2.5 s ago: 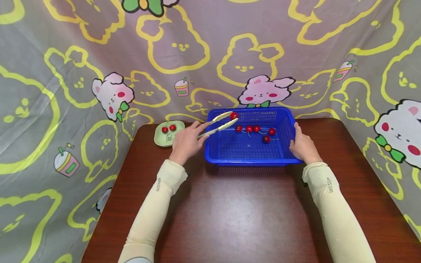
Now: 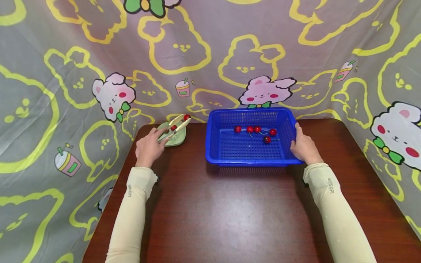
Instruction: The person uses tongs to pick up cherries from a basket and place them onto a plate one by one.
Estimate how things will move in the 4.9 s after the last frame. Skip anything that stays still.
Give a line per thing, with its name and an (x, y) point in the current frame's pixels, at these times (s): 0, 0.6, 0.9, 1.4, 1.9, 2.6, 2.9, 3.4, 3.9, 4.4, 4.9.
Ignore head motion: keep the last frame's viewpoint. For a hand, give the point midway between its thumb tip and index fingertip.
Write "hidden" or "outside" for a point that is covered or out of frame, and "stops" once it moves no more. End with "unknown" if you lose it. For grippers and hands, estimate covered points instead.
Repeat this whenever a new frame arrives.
pale yellow tongs: (174, 129) (170, 132) (170, 133) (169, 134) (168, 134) (178, 129) (189, 129) (211, 130) (220, 133) (223, 133) (223, 134)
red cherry: (187, 118) (182, 122) (181, 125) (181, 128) stops
left hand: (167, 133) (163, 137) (163, 138) (163, 140) (161, 138) (174, 131) (186, 131) (206, 131) (216, 134) (221, 134) (222, 135)

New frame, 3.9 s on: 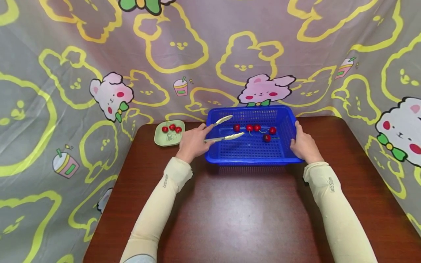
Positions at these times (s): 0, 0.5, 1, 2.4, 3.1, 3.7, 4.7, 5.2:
pale yellow tongs: (218, 132) (222, 132) (222, 133) (226, 131) (224, 128) (216, 128) (191, 128) (178, 130)
red cherry: (237, 128) (237, 128) (237, 128) (241, 128) (241, 122) (233, 119) (207, 117) (194, 118)
left hand: (215, 134) (220, 134) (221, 134) (223, 133) (219, 133) (211, 132) (184, 135) (171, 136)

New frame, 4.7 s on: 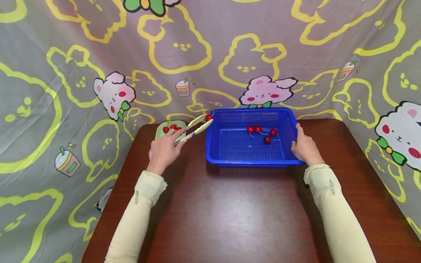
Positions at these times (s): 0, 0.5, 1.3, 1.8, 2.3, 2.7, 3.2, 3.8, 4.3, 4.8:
pale yellow tongs: (193, 129) (180, 131) (162, 135) (155, 138) (154, 141) (154, 142) (154, 142) (161, 135) (191, 129) (220, 131)
red cherry: (209, 118) (195, 118) (175, 122) (166, 129) (164, 133) stops
left hand: (185, 135) (173, 137) (155, 141) (147, 145) (145, 149) (146, 148) (146, 148) (158, 138) (186, 133) (216, 132)

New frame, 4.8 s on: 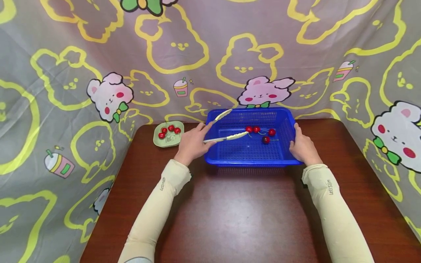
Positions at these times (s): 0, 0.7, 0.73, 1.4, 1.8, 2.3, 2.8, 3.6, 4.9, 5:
pale yellow tongs: (218, 131) (232, 130) (233, 130) (235, 129) (236, 129) (236, 131) (235, 130) (231, 127) (217, 128) (216, 129)
red cherry: (249, 129) (249, 129) (249, 129) (249, 129) (249, 129) (249, 129) (248, 130) (249, 125) (240, 121) (238, 122)
left hand: (214, 132) (228, 131) (228, 131) (231, 127) (232, 128) (231, 131) (231, 130) (228, 127) (211, 132) (209, 133)

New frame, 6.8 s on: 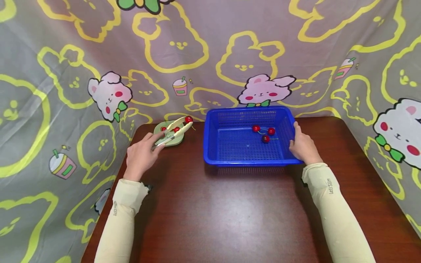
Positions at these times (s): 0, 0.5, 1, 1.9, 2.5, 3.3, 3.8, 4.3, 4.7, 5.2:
pale yellow tongs: (172, 133) (161, 136) (156, 140) (156, 141) (159, 135) (202, 126) (224, 124) (235, 124) (241, 128) (246, 133)
red cherry: (189, 120) (174, 125) (167, 129) (170, 136) stops
left hand: (163, 139) (151, 144) (146, 148) (146, 148) (153, 139) (198, 127) (220, 125) (230, 124) (237, 128) (243, 132)

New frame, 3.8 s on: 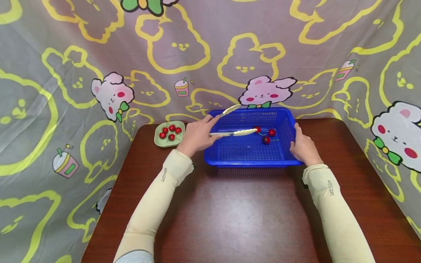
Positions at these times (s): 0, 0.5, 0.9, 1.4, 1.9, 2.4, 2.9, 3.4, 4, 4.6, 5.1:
pale yellow tongs: (225, 125) (235, 125) (242, 129) (247, 134) (252, 136) (253, 137) (253, 136) (252, 129) (242, 127) (233, 127) (221, 128)
dark red cherry: (266, 140) (266, 140) (266, 140) (266, 140) (266, 140) (267, 140) (267, 137) (268, 129) (262, 124) (253, 122) (242, 121)
left hand: (221, 126) (231, 125) (238, 129) (244, 133) (248, 136) (249, 138) (249, 134) (245, 130) (237, 129) (226, 131) (212, 133)

